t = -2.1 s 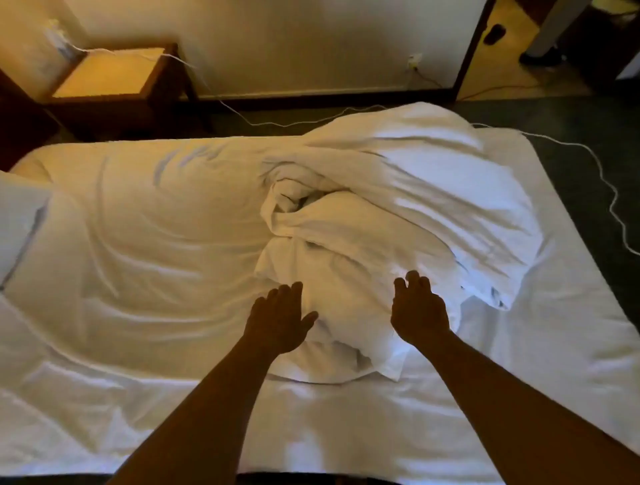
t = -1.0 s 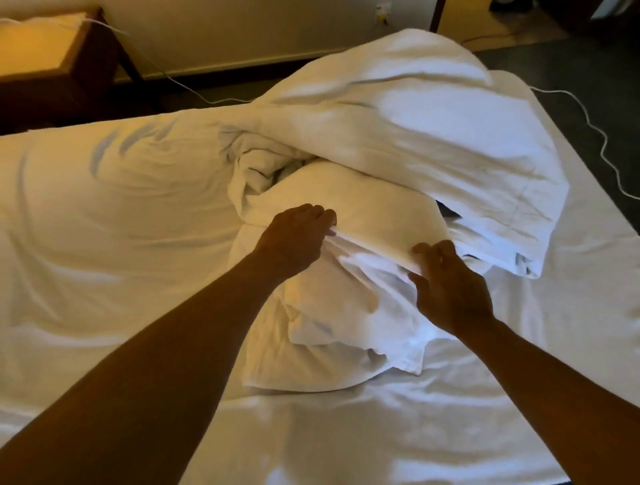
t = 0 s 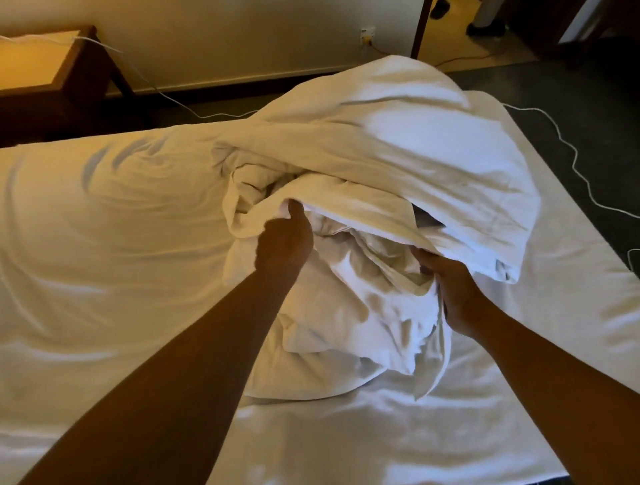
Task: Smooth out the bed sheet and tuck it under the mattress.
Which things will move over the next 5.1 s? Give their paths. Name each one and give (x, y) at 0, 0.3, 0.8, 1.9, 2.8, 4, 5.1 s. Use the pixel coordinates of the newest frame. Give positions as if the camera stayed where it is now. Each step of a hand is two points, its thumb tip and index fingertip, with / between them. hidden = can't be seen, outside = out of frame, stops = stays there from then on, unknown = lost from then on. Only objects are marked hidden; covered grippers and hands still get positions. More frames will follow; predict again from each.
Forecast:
white duvet: (375, 210) (377, 209) (382, 211) (321, 228) (158, 302) (125, 392) outside
left hand: (294, 203)/(305, 233) (366, 239)/(360, 251) (344, 246)/(348, 259) (84, 285)/(93, 293) (20, 381)/(24, 385) outside outside
right hand: (409, 248)/(400, 250) (411, 264)/(387, 276) (361, 344)/(370, 297) (161, 397)/(170, 356) outside/(74, 454) (38, 386)/(35, 377) outside

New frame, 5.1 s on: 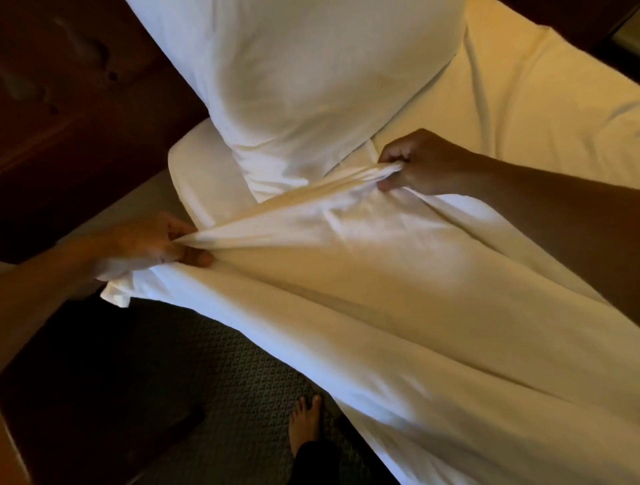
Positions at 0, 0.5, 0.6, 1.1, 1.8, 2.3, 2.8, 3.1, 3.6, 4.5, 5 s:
white duvet: (440, 320) (387, 296) (383, 289) (370, 290) (296, 280) (326, 289) (349, 295) (393, 309) (532, 321) (532, 321) outside
left hand: (217, 272)/(218, 257) (222, 256)/(191, 264) (220, 275)/(222, 291) (229, 290)/(241, 296) (110, 313)/(141, 321) unknown
right hand: (377, 188)/(381, 181) (361, 193)/(365, 179) (350, 198)/(353, 176) (323, 204)/(335, 196) (252, 147)/(279, 140) unknown

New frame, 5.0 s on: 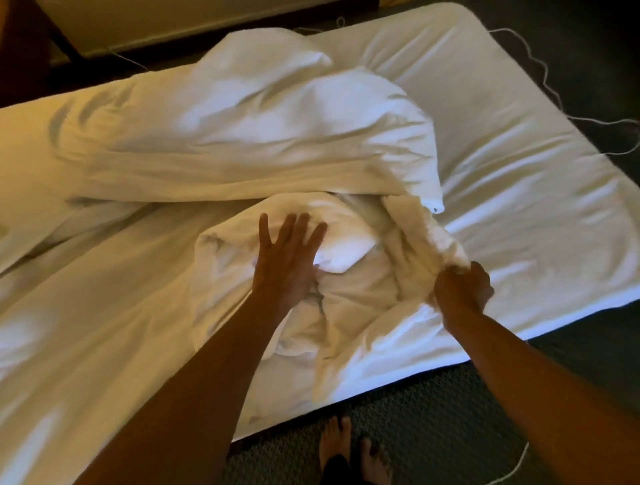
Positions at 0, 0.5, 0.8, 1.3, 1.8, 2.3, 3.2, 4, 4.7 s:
white duvet: (245, 210) (271, 211) (292, 205) (361, 221) (510, 239) (460, 236) (603, 214) (584, 231) (306, 226)
left hand: (310, 265)/(315, 227) (342, 268)/(332, 248) (356, 292)/(361, 248) (472, 349)/(464, 328) outside (611, 292)/(603, 267) outside (627, 161)/(625, 143) (587, 299)/(576, 286)
right hand: (458, 275)/(459, 269) (525, 256)/(570, 256) (451, 324)/(480, 356) outside outside outside outside outside outside

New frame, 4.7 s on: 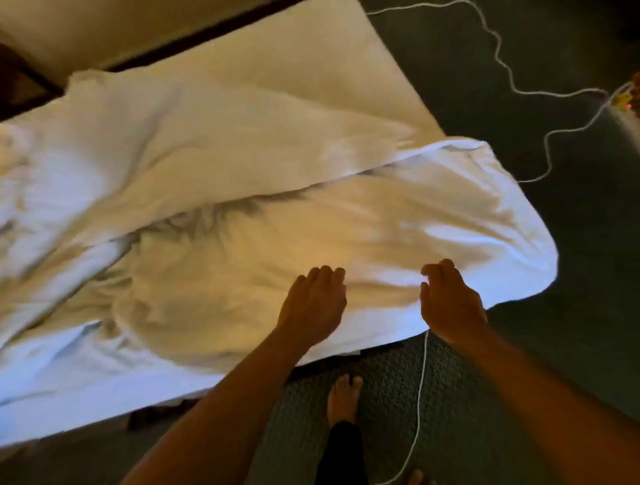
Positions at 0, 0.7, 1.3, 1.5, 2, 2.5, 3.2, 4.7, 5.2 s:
white duvet: (220, 230) (220, 230) (170, 229) (158, 230) (146, 241) (139, 262) (97, 287) (104, 278) (191, 257)
left hand: (334, 296)/(331, 283) (71, 425)/(63, 407) (45, 359)/(47, 344) (21, 357)/(25, 337) outside (32, 449)/outside outside (184, 377)/(181, 358) (266, 344)/(260, 317)
right hand: (422, 294)/(422, 280) (180, 391)/(202, 385) (144, 363)/(142, 335) (164, 384)/(160, 343) (192, 444)/(205, 420) (159, 430)/(164, 422) (46, 397)/(61, 387) (283, 353)/(291, 323) (338, 329)/(326, 318)

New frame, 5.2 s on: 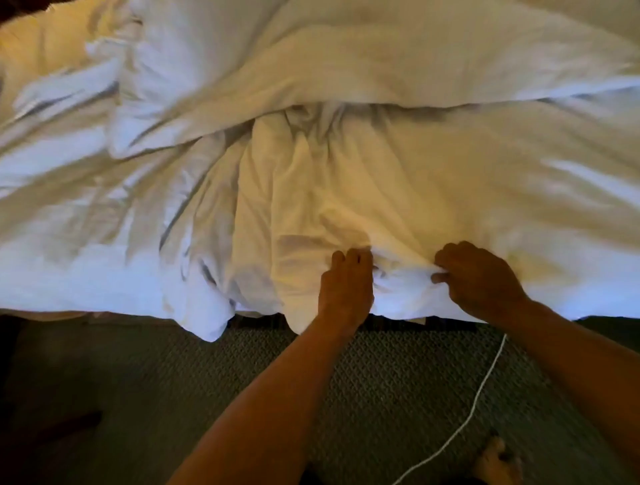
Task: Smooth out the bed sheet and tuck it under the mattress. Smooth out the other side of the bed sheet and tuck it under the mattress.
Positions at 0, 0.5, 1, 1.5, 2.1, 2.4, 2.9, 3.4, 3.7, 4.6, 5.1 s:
white duvet: (290, 165) (315, 160) (298, 147) stops
left hand: (361, 280)/(360, 248) (440, 336)/(438, 302) (571, 242)/(560, 201) unknown
right hand: (452, 287)/(445, 271) (573, 346)/(539, 308) outside unknown

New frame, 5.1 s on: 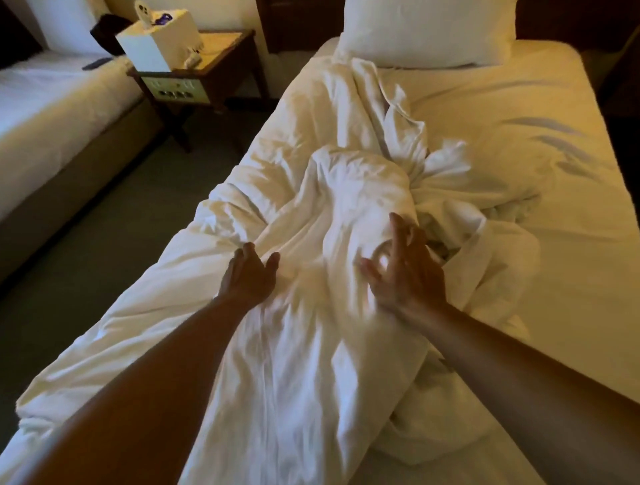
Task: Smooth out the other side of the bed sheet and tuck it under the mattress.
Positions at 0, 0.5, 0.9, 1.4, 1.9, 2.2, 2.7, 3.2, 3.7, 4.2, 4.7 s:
white duvet: (310, 265) (327, 276) (332, 264) (370, 423) outside outside outside outside hidden outside outside
left hand: (276, 253)/(250, 245) (280, 251)/(268, 250) (302, 240)/(287, 230) outside outside outside outside unknown
right hand: (365, 256)/(392, 215) (380, 290)/(372, 267) (414, 301)/(409, 287) outside outside outside outside unknown

